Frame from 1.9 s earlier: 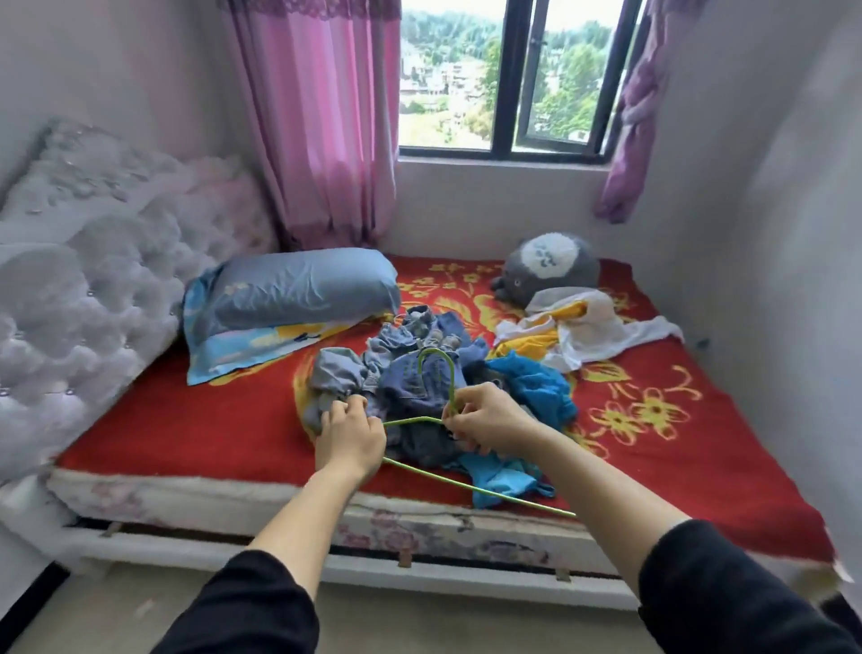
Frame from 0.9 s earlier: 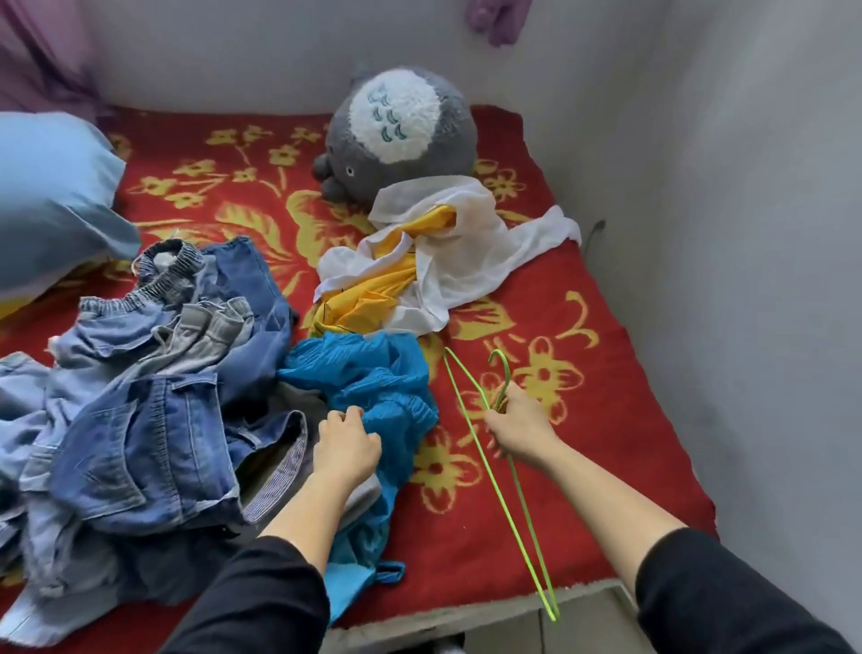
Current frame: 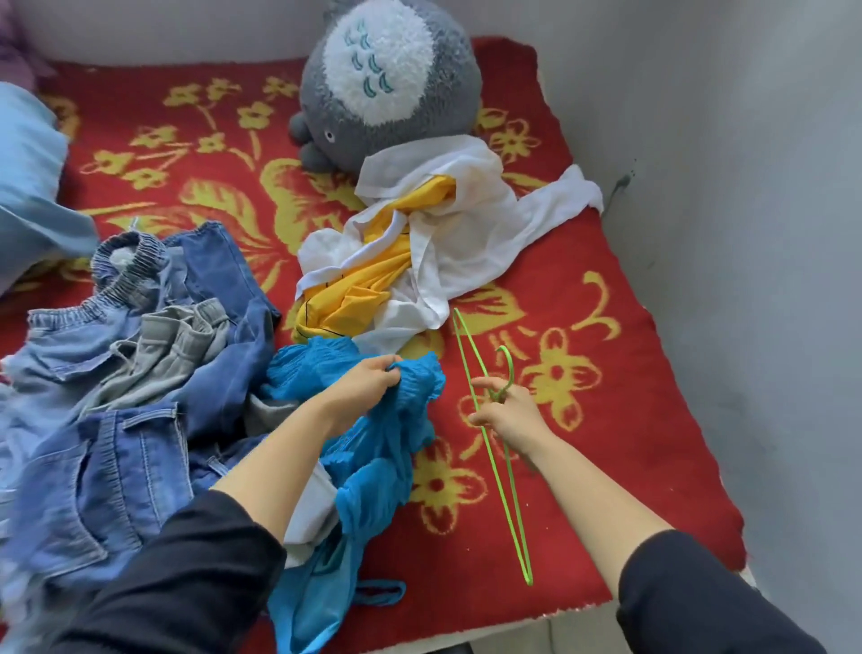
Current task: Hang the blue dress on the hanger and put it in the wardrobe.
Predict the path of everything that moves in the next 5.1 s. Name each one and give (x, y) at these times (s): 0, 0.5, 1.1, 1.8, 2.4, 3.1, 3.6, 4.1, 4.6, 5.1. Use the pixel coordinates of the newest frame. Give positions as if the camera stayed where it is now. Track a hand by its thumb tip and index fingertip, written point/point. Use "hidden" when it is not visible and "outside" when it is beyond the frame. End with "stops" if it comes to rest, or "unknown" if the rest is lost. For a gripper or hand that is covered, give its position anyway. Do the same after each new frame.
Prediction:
blue dress: (370, 445) (395, 382) (473, 354) (499, 393) (515, 390) (473, 393) (468, 341) (430, 367) (453, 412) (434, 408)
green wire hanger: (496, 425) (500, 368) (659, 317) (635, 435) (680, 374) (703, 232) (727, 184) (668, 259) (597, 209) (498, 134)
left hand: (398, 375)/(413, 381) (412, 245)/(443, 230) (441, 394)/(453, 385) (601, 212)/(626, 216) (508, 298)/(545, 266) (522, 81)/(500, 86) outside (290, 5)/outside (460, 140)/(490, 66) (370, 79)/(415, 90)
right hand: (473, 424)/(467, 389) (478, 298)/(464, 299) (720, 243)/(725, 223) (580, 346)/(572, 342) (643, 261)/(667, 272) (795, 85)/(752, 71) (801, 109)/(766, 106) (694, 208)/(661, 222) (603, 146)/(589, 152) (510, 331)/(557, 365)

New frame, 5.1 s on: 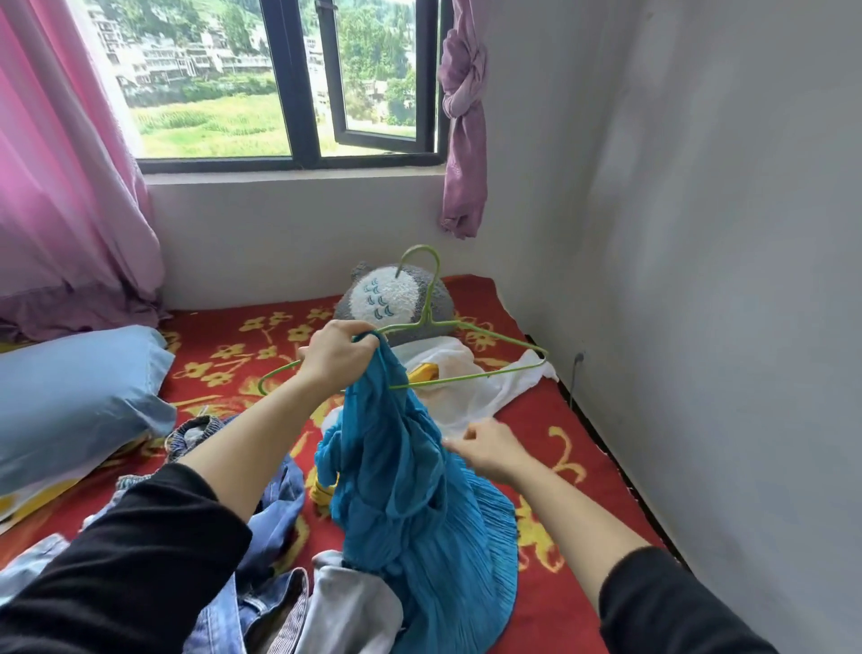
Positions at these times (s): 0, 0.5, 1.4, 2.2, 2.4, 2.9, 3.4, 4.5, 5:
blue dress: (411, 506) (406, 489) (415, 474) (368, 494) (362, 535) outside hidden hidden hidden
green wire hanger: (420, 348) (359, 331) (348, 356) (288, 351) (247, 400) hidden hidden hidden hidden
left hand: (370, 334)/(387, 335) (302, 325)/(322, 325) (284, 356)/(299, 361) (202, 363)/(178, 366) (147, 444)/(123, 456) unknown
right hand: (445, 440)/(470, 456) (471, 434)/(463, 428) (509, 366)/(508, 360) (373, 306)/(386, 318) (331, 331)/(385, 355) outside unknown

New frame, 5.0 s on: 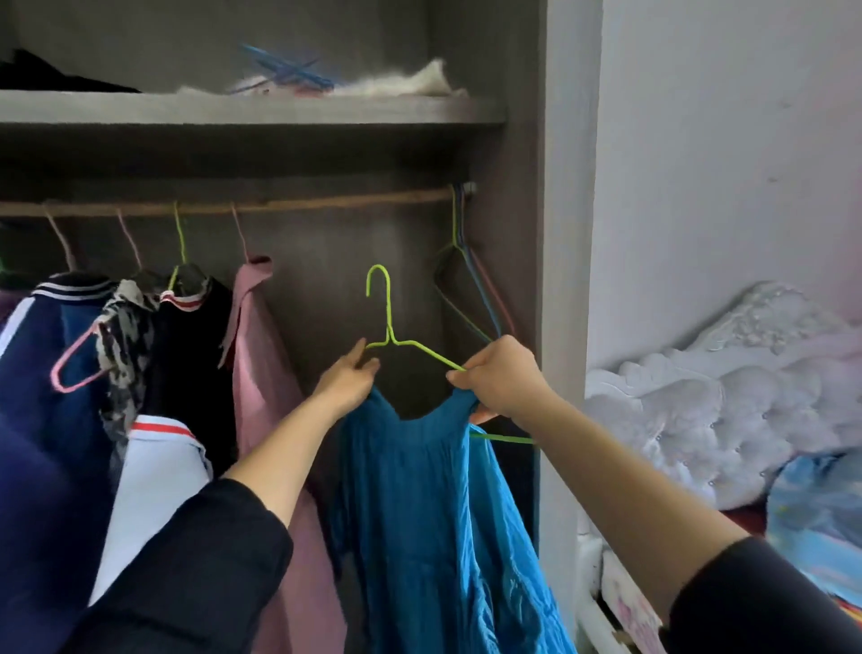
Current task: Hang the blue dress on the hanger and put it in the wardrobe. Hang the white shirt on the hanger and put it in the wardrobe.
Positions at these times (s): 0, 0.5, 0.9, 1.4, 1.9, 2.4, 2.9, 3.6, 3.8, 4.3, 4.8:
blue dress: (431, 526) (344, 413) (322, 383) (313, 385) (314, 378) (314, 378) (314, 378) (314, 378) (314, 378) (314, 378) hidden
green wire hanger: (400, 367) (362, 271) (329, 273) (322, 294) (326, 307) (326, 307) (326, 307) (326, 307) (326, 307) (326, 307) hidden
green wire hanger: (458, 276) (458, 276) (458, 276) (458, 276) (449, 276) (442, 281) (422, 277) (400, 331) (413, 377) (625, 653) hidden
left hand: (376, 358)/(364, 337) (322, 282)/(313, 251) (281, 241)/(271, 200) (279, 222)/(274, 189) (304, 227)/(286, 189) (305, 229)/(287, 187) (303, 229)/(286, 187) (301, 251)/(288, 192) (343, 273)/(338, 235) (507, 485)/(513, 449) outside
right hand: (445, 372)/(453, 386) (373, 270)/(381, 281) (334, 270)/(347, 281) (321, 273)/(337, 305) (460, 247)/(457, 231) (444, 253)/(450, 243) (423, 275)/(421, 283) (396, 301)/(410, 320) (413, 328)/(429, 362) (612, 567)/(615, 596) unknown

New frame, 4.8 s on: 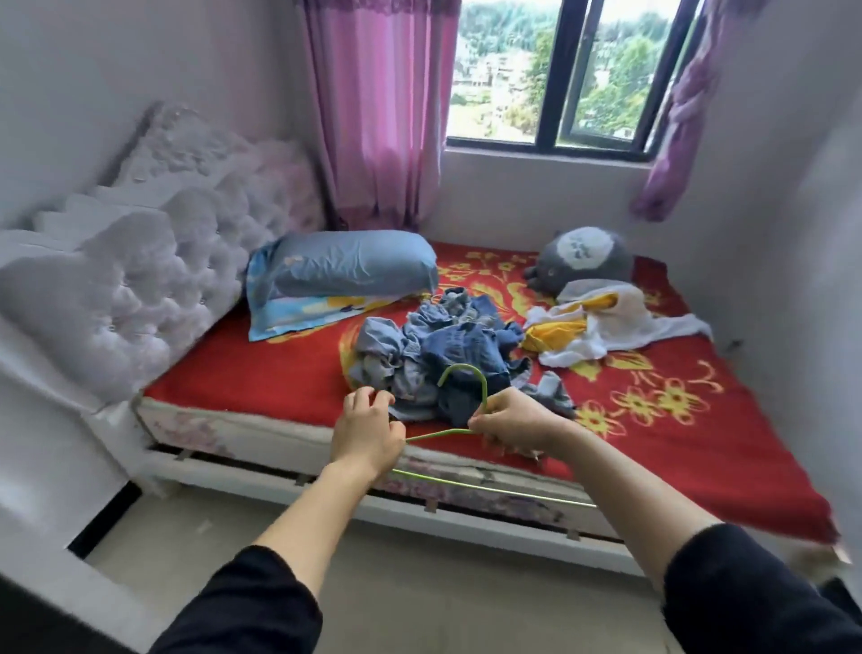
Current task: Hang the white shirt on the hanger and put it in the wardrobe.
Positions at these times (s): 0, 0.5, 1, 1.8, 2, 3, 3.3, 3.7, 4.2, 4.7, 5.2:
green wire hanger: (471, 452) (618, 403) (644, 352) (659, 350) (659, 360) (676, 324) (695, 274) (703, 270) (723, 210) (804, 209) (781, 268)
white shirt: (613, 324) (613, 324) (613, 324) (613, 324) (615, 323) (636, 274) (646, 275) (652, 277) (671, 275) (710, 280) (681, 291)
left hand: (393, 418)/(390, 395) (554, 373)/(548, 361) (577, 330)/(572, 328) (610, 357)/(611, 358) (608, 366)/(606, 359) (646, 240)/(648, 251) (669, 175)/(677, 175) (682, 178)/(689, 181) (656, 259)/(624, 232) (657, 239)/(670, 239) (667, 195)/(657, 208)
right hand: (472, 423)/(478, 437) (630, 377)/(626, 383) (649, 335)/(643, 331) (662, 344)/(662, 346) (657, 352)/(658, 353) (676, 297)/(677, 299) (689, 239)/(689, 241) (698, 223)/(691, 229) (732, 190)/(736, 194) (811, 174)/(805, 196) (774, 223)/(772, 238)

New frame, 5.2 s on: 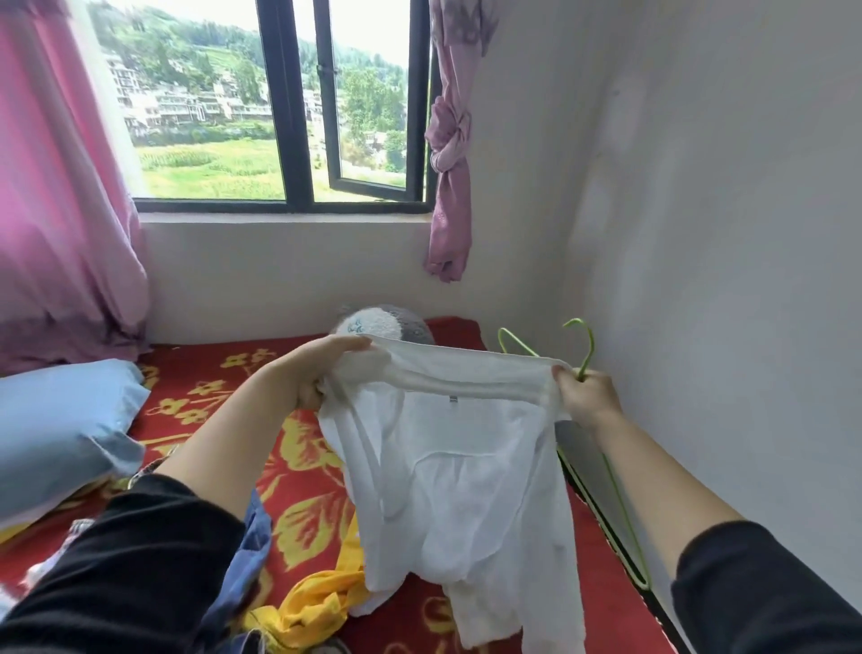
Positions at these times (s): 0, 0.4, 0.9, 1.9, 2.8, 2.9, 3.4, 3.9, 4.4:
green wire hanger: (579, 425) (531, 424) (474, 448) (444, 453) (412, 442) (406, 434) (386, 389) (361, 326) (226, 269)
white shirt: (458, 472) (408, 509) (426, 502) (410, 514) (407, 496) (404, 489) (384, 471) (372, 445) (307, 428)
left hand: (376, 345)/(372, 361) (357, 335)/(345, 364) (408, 336)/(410, 368) (378, 385)/(387, 394) (327, 385)/(339, 398) (317, 376)/(330, 388) (308, 363)/(320, 358) (281, 337)/(302, 321) (64, 307)/(96, 263)
right hand: (553, 366)/(555, 393) (541, 385)/(539, 404) (468, 420)/(463, 438) (411, 452)/(404, 448) (475, 425)/(488, 432) (503, 417)/(506, 425) (500, 386)/(513, 393) (443, 338)/(432, 312) (315, 197)/(345, 225)

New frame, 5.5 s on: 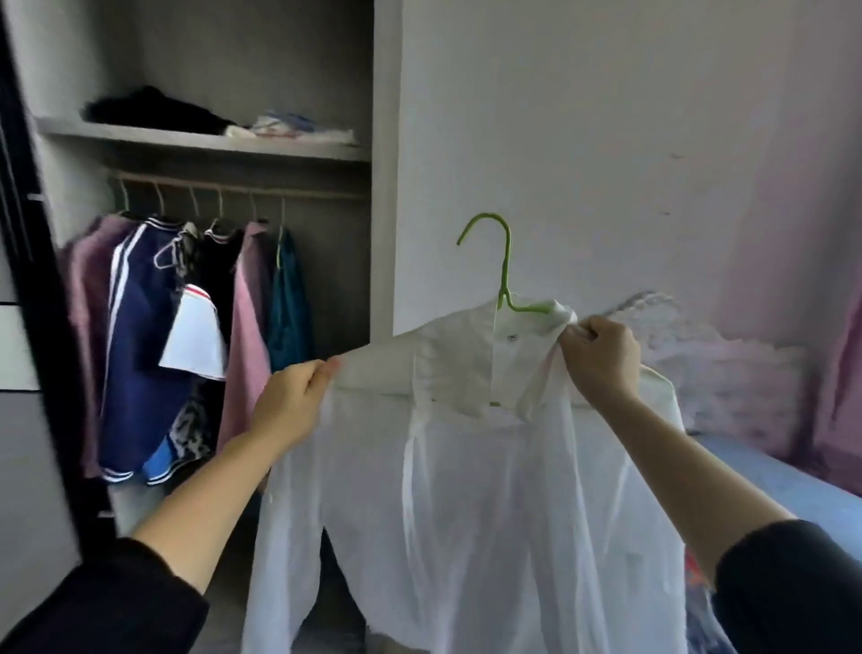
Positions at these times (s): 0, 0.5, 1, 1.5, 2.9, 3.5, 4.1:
green wire hanger: (498, 344) (334, 340) (320, 334) (338, 290) (310, 233) stops
white shirt: (478, 485) (289, 398) (289, 357) (297, 312) (286, 256) (274, 248) (274, 248)
left hand: (335, 358)/(329, 389) (307, 322)/(292, 340) (313, 324)/(298, 336) (332, 280)/(339, 278) (295, 215)/(286, 183) (300, 203)/(285, 184) (301, 204)/(285, 183)
right hand: (570, 334)/(590, 353) (388, 337)/(404, 349) (336, 328)/(339, 324) (347, 273)/(345, 276) (313, 247)/(315, 236) (343, 222)/(347, 223) (362, 222)/(370, 220)

